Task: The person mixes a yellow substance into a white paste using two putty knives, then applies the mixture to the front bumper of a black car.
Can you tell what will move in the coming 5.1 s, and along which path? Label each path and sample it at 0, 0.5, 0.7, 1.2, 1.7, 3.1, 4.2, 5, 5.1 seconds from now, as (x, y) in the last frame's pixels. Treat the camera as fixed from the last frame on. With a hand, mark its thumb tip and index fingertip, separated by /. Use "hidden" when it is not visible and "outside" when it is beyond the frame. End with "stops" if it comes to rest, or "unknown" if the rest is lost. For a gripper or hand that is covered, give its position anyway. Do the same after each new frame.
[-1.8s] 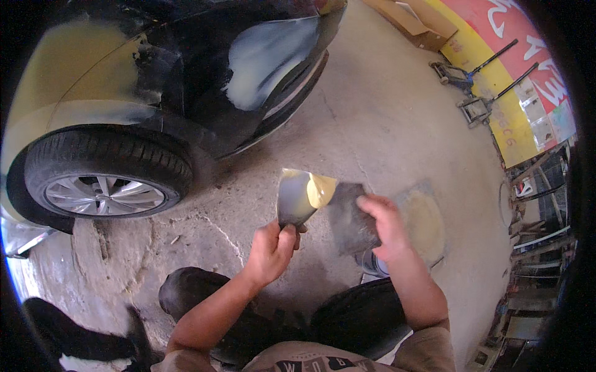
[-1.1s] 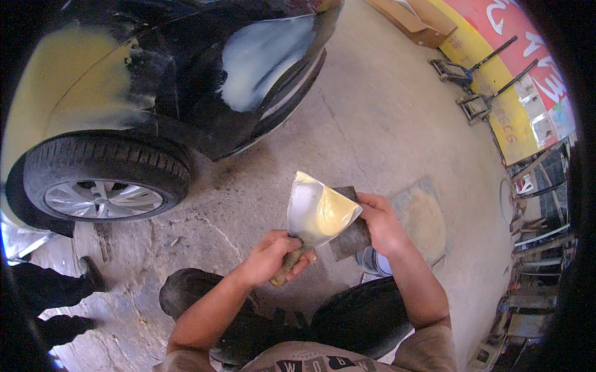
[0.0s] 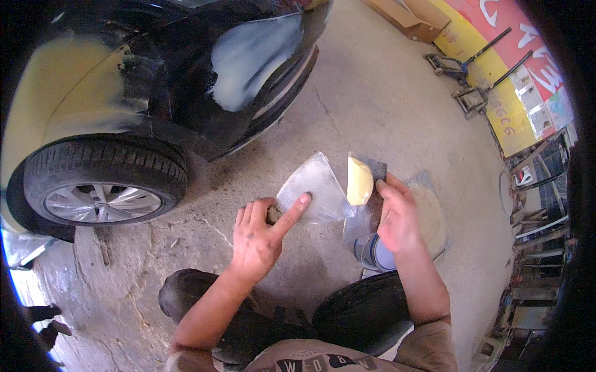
wide putty knife with wooden handle: (305, 197) (314, 214) (307, 215) (319, 228) (309, 211) (335, 255) (316, 223) (295, 159) (300, 143)
flat rectangular metal scraper: (364, 193) (361, 195) (331, 192) (340, 200) (351, 184) (325, 199) (297, 202) (385, 141) (382, 135)
left hand: (275, 223)/(306, 198) (298, 241)/(312, 253) (293, 241)/(308, 253) (297, 247)/(309, 267) (291, 230)/(302, 249) (309, 267)/(308, 294) (288, 237)/(309, 213) (291, 192)/(291, 175) (296, 180)/(296, 174)
right hand: (381, 183)/(370, 171) (374, 205)/(358, 191) (354, 209)/(340, 192) (340, 203)/(330, 207) (373, 195)/(361, 182) (346, 192)/(337, 191) (334, 210)/(322, 207) (400, 144)/(388, 144) (395, 137)/(384, 135)

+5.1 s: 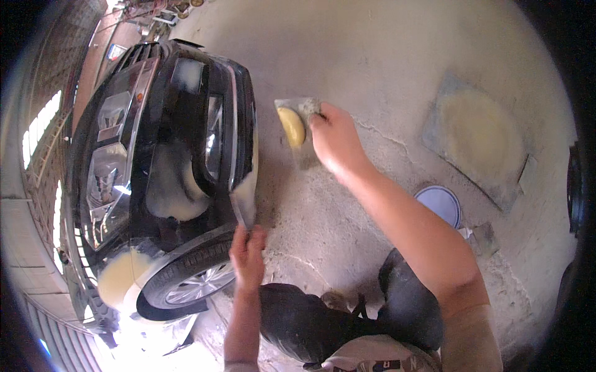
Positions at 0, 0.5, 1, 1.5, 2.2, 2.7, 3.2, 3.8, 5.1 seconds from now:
wide putty knife with wooden handle: (244, 205) (233, 258) (265, 220) (78, 233) (113, 118) hidden hidden hidden hidden
flat rectangular metal scraper: (302, 130) (318, 125) (310, 139) (293, 146) (277, 140) (265, 133) (268, 138) (267, 153) (254, 174)
left hand: (257, 233)/(258, 226) (242, 284)/(251, 274) (261, 249)/(272, 248) (109, 243)/(110, 233) (109, 133)/(105, 112) (109, 132)/(107, 112) (110, 130)/(107, 108) (115, 125)/(110, 103) (104, 126)/(100, 106)
right hand: (316, 118)/(310, 123) (321, 112)/(319, 112) (317, 130)/(314, 127) (302, 139)/(299, 137) (284, 133)/(280, 137) (271, 129)/(268, 134) (272, 142)/(268, 141) (269, 159)/(271, 149) (251, 193)/(256, 172)

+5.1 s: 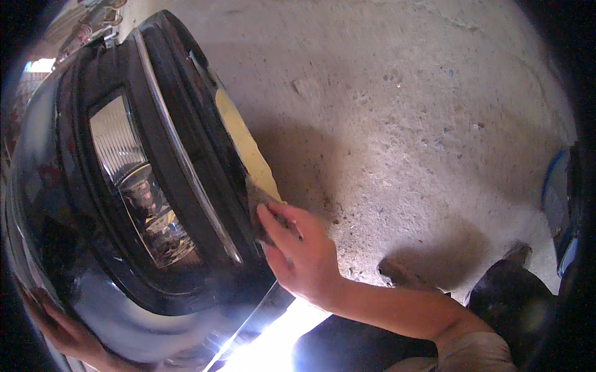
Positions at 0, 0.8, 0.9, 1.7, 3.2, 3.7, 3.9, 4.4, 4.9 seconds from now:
wide putty knife with wooden handle: hidden outside outside outside (274, 321) (299, 292) (310, 293) (310, 306) (312, 308)
flat rectangular metal scraper: (263, 209) (292, 222) (289, 226) (287, 263) (293, 334) (335, 313) (360, 201) (250, 95) (220, 97)
right hand: (274, 244)/(264, 208) (300, 247)/(297, 221) (298, 247)/(294, 220) (298, 281)/(293, 261) (319, 338)/(298, 332) (347, 294)/(323, 290) (382, 192)/(365, 170) (278, 97)/(249, 82) (266, 106)/(218, 90)

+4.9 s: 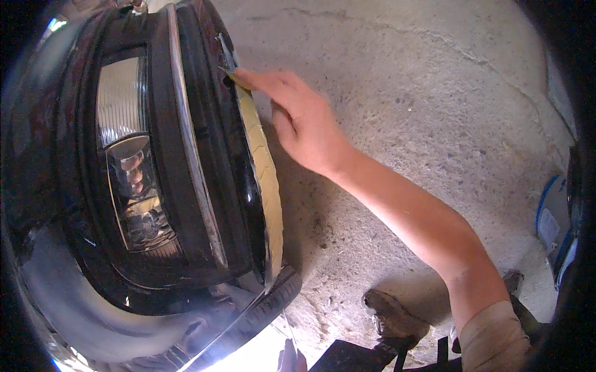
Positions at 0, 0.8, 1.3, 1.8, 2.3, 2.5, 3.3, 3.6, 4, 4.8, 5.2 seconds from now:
wide putty knife with wooden handle: (290, 333) (289, 335) (285, 342) (282, 341) (279, 345) (278, 347) (277, 346) (296, 330) (303, 331) (298, 327) (297, 327)
flat rectangular metal scraper: (242, 81) (243, 91) (266, 148) (280, 202) (291, 248) (289, 263) (296, 292) (289, 341) (336, 316) (267, 90) (241, 80)
left hand: (301, 345)/(293, 335) (300, 349)/(293, 341) (300, 352)/(294, 344) (299, 357)/(293, 351) (298, 361)/(294, 356) (297, 362)/(293, 358) (284, 363)/(300, 358) (287, 358)/(310, 343) (300, 348)/(284, 327) (306, 348)/(297, 334) (306, 349)/(295, 336)
right hand: (284, 103)/(244, 73) (282, 119)/(246, 87) (298, 176)/(253, 153) (293, 231)/(265, 214) (286, 268)/(270, 260) (286, 278)/(270, 278) (318, 301)/(298, 293) (327, 344)/(296, 341) (342, 308)/(322, 297) (301, 102)/(263, 79) (288, 101)/(244, 76)

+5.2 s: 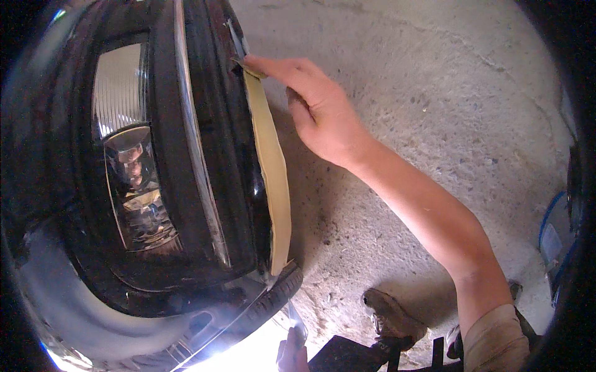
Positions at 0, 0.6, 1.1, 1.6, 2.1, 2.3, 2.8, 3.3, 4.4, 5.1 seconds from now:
wide putty knife with wooden handle: (296, 324) (289, 324) (288, 325) (286, 334) (278, 337) (277, 338) (292, 339) (278, 342) (278, 349) (277, 353)
flat rectangular metal scraper: (251, 69) (285, 156) (298, 200) (295, 244) (289, 271) (288, 278) (291, 347) (329, 162) (296, 164) (295, 215)
left hand: (304, 346)/(294, 332) (299, 349)/(289, 335) (296, 347)/(285, 334) (296, 356)/(288, 344) (291, 357)/(278, 345) (286, 356)/(271, 344) (293, 351)/(304, 348) (283, 351)/(288, 345) (289, 354)/(293, 350) (288, 359)/(292, 354)
right hand: (301, 94)/(255, 65) (305, 185)/(265, 161) (299, 229)/(273, 211) (291, 264)/(272, 257) (283, 290)/(271, 288) (286, 300)/(273, 296) (329, 344)/(296, 345) (339, 159)/(329, 147) (295, 166)/(274, 135) (297, 235)/(289, 198)

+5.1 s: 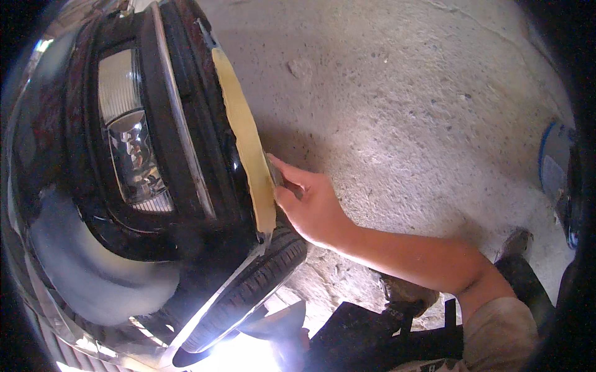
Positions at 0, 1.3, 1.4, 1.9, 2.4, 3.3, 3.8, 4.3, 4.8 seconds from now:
wide putty knife with wooden handle: (279, 325) (274, 330) (274, 330) (293, 299) (282, 297) (212, 350) (214, 347) (212, 346) (223, 339)
flat rectangular metal scraper: (275, 173) (279, 233) (284, 240) (281, 267) (279, 298) (294, 241) (281, 228) (274, 191) (255, 116)
left hand: (289, 329)/(296, 326) (278, 343)/(292, 332) (279, 342)/(296, 335) (291, 321)/(311, 319) (287, 318)/(298, 308) (229, 348)/(251, 339) (236, 346)/(257, 333) (232, 351)/(250, 335) (242, 338)/(261, 325)
right hand: (278, 192)/(268, 159) (289, 255)/(282, 226) (296, 257)/(287, 232) (306, 269)/(280, 253) (329, 296)/(273, 295) (296, 234)/(293, 238) (284, 219)/(290, 230) (271, 165)/(267, 179) (237, 69)/(228, 81)

